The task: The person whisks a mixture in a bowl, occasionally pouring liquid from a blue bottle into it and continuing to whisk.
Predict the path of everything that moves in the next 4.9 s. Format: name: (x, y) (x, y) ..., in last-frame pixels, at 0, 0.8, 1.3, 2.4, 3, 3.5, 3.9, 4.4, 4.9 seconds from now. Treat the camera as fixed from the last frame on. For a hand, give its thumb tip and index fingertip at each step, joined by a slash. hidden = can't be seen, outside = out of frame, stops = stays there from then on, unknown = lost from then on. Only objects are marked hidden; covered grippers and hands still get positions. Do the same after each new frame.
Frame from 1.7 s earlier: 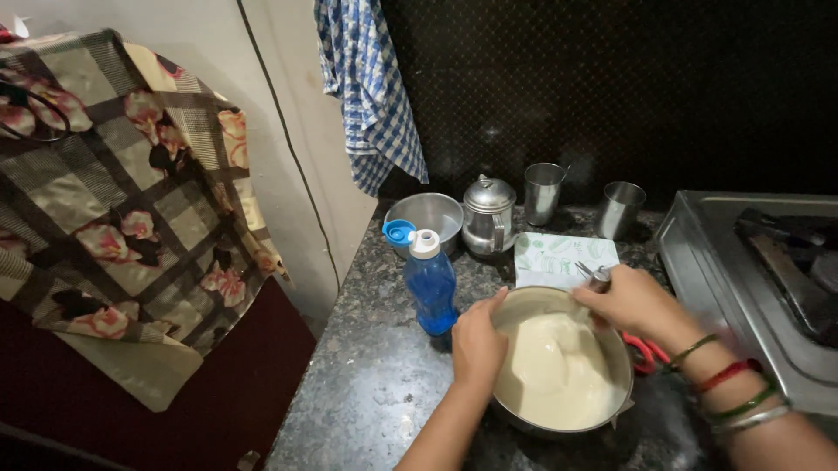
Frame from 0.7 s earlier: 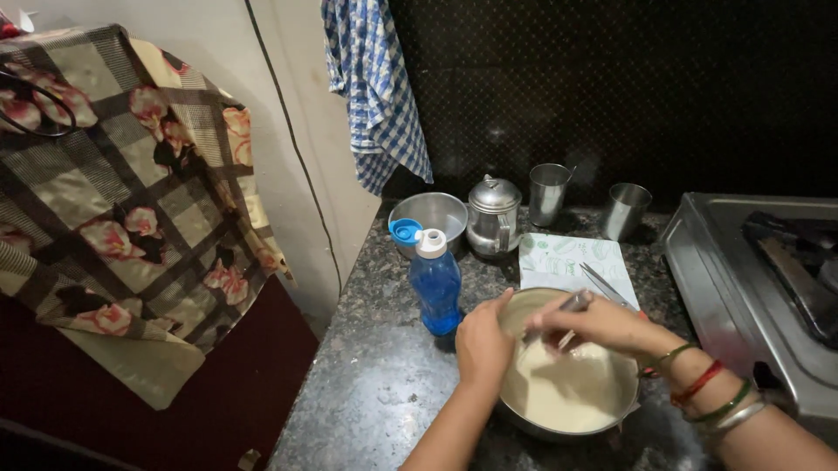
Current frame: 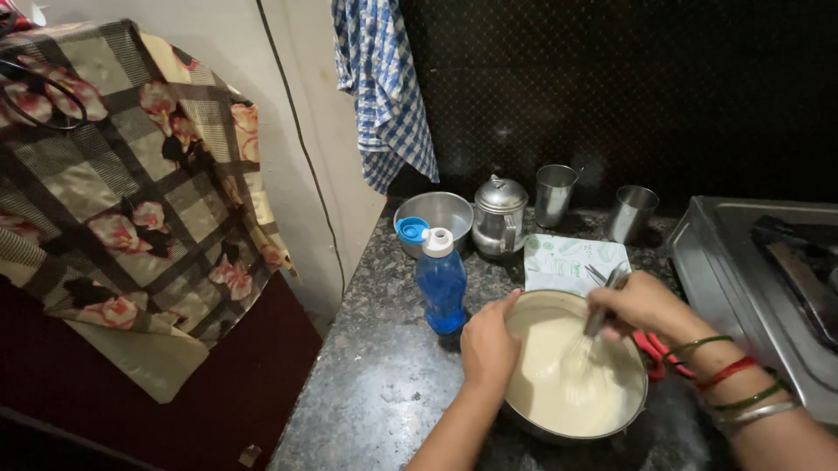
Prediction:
steel wire whisk: (594, 322) (568, 308) (560, 350) (596, 311) (595, 284) (570, 361) (607, 288) (623, 266) (576, 315)
right hand: (589, 300)/(588, 317) (574, 287)/(566, 302) (554, 335)/(548, 358) (601, 270)/(594, 301) (606, 252)/(595, 271) (570, 327)/(564, 354) (629, 254)/(610, 278) (652, 226)/(625, 253) (583, 291)/(576, 308)

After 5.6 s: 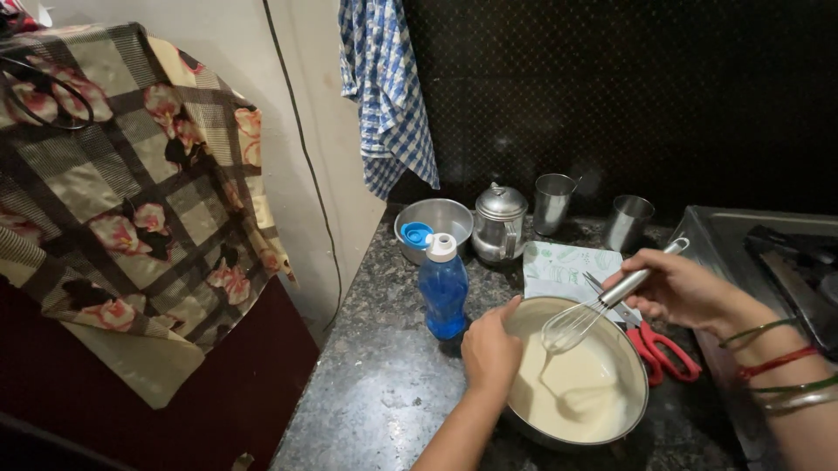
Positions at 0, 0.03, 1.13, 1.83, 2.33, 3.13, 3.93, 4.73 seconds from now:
steel wire whisk: (608, 300) (609, 298) (603, 297) (569, 366) (592, 358) (600, 293) (581, 346) (581, 345)
blue plastic water bottle: (444, 288) (444, 288) (444, 288) (444, 288) (444, 288) (444, 288) (444, 288) (452, 269)
left hand: (502, 333)/(517, 297) (501, 334)/(517, 297) (504, 334)/(519, 296) (502, 332)/(512, 293) (501, 334)/(513, 293) (506, 300)/(510, 274) (479, 259)/(451, 225) (473, 281)/(443, 256)
right hand: (629, 262)/(610, 288) (632, 259)/(613, 285) (589, 297)/(601, 308) (565, 355)/(561, 369) (584, 338)/(584, 360) (620, 265)/(603, 276) (591, 310)/(589, 316) (593, 309)/(590, 316)

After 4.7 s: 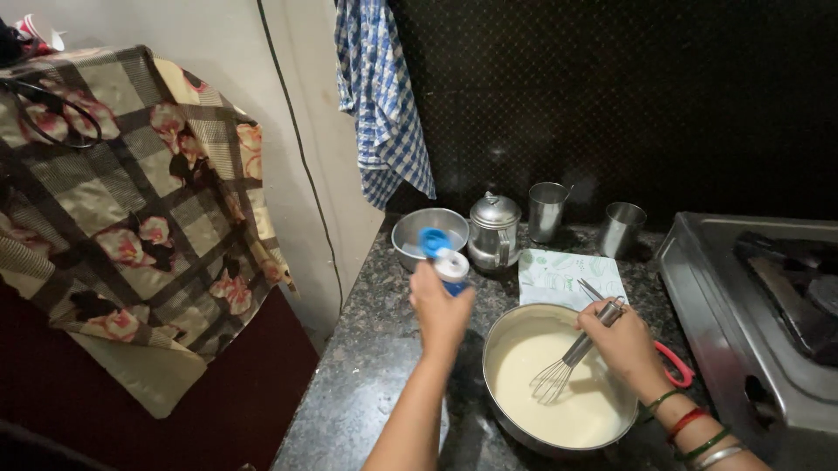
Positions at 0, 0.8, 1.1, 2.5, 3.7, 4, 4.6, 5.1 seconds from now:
steel wire whisk: (575, 353) (577, 352) (575, 354) (575, 354) (582, 313) (606, 340) (568, 315) (551, 345)
blue plastic water bottle: (446, 279) (458, 281) (458, 282) (431, 295) stops
left hand: (467, 290)/(437, 265) (506, 324)/(521, 307) (506, 324)/(522, 308) (473, 305)/(395, 304) (506, 328)/(505, 314) stops
right hand: (586, 317)/(584, 325) (587, 317)/(586, 325) (586, 317)/(585, 326) (585, 320)/(588, 330) (564, 319)/(570, 319) (586, 339)/(594, 350) (563, 312)/(557, 313) (557, 326)/(548, 342)

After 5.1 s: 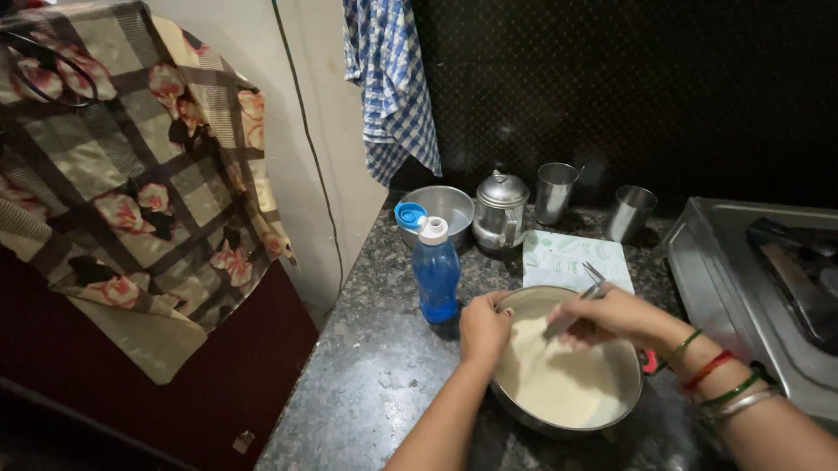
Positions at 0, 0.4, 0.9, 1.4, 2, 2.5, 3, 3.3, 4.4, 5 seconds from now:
steel wire whisk: (558, 326) (566, 325) (580, 349) (609, 347) (576, 298) (559, 319) (587, 274) (603, 321) (601, 270) (546, 292)
steel mixing bowl of batter: (567, 360) (568, 362) (567, 360) (570, 362) (572, 360) (573, 360) (558, 334) (552, 328) stops
left hand: (510, 310)/(511, 292) (511, 310)/(508, 294) (511, 309)/(509, 293) (513, 311)/(510, 296) (514, 309)/(512, 292) (515, 310)/(514, 293) (510, 277)/(520, 259) (501, 276)/(507, 255) (497, 276)/(498, 256) (497, 272)/(496, 258)
right hand: (564, 306)/(555, 322) (569, 303)/(561, 325) (572, 325)/(578, 348) (598, 331)/(604, 346) (578, 283)/(574, 294) (563, 296)/(557, 311) (594, 269)/(579, 268) (606, 302)/(598, 319) (627, 247)/(603, 257) (578, 277)/(550, 282)

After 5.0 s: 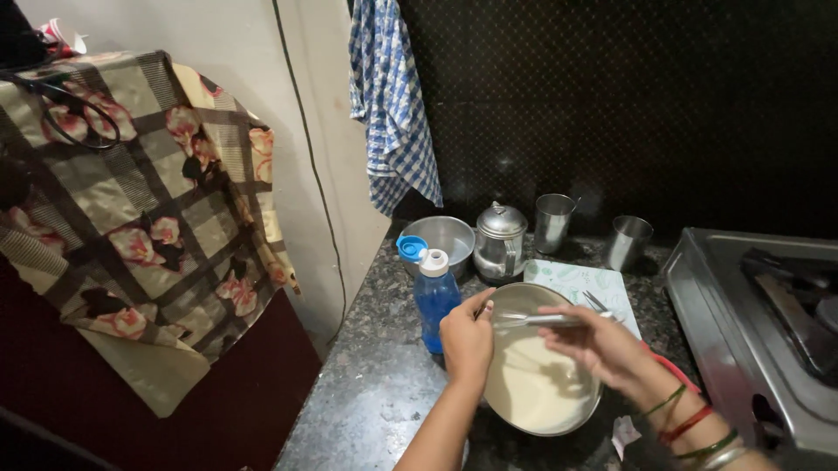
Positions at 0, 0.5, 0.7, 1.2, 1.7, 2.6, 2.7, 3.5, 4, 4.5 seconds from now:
steel wire whisk: (540, 321) (592, 274) (578, 308) (558, 332) (556, 361) (598, 338) (570, 313) (589, 355) (582, 327) (550, 336)
steel mixing bowl of batter: (541, 360) (537, 356) (537, 357) (557, 373) (559, 374) (557, 376) (559, 375) (561, 376) (561, 376) (554, 374)
left hand: (489, 302)/(489, 288) (483, 303)/(483, 287) (483, 304)/(481, 290) (493, 327)/(491, 317) (492, 329)/(492, 318) (494, 328)/(492, 320) (494, 328)/(492, 319) (496, 326)/(495, 315) (488, 319)/(487, 318) (465, 313)/(415, 314)
right hand: (570, 306)/(544, 311) (612, 253)/(589, 263) (585, 291)/(571, 301) (543, 333)/(538, 336) (550, 356)/(543, 369) (588, 325)/(594, 333) (568, 301)/(566, 307) (579, 334)/(585, 354) (587, 304)/(582, 323) (573, 307)/(553, 329)

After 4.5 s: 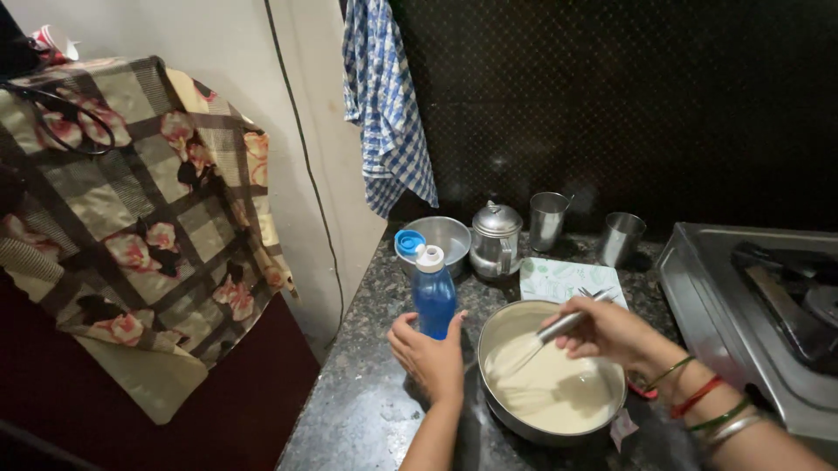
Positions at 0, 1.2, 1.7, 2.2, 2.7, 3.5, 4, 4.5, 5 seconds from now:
steel wire whisk: (546, 335) (578, 331) (575, 332) (576, 334) (567, 357) (541, 345) (554, 370) (586, 371) (597, 338)
blue plastic water bottle: (433, 298) (461, 302) (470, 302) (465, 301) (457, 301) (437, 303) stops
left hand: (462, 314)/(411, 316) (456, 323)/(470, 279) (467, 320)/(490, 286) (464, 321)/(487, 284) (465, 327)/(433, 281) (475, 325)/(452, 340) (489, 328)/(487, 319) (492, 335)/(491, 321) (491, 336)/(495, 322)
right hand: (568, 306)/(549, 328) (573, 318)/(578, 331) (567, 323)/(577, 341) (573, 323)/(578, 338) (564, 346)/(557, 359) (528, 340)/(526, 353) (549, 360)/(546, 375) (576, 364)/(586, 371) (592, 330)/(595, 336)

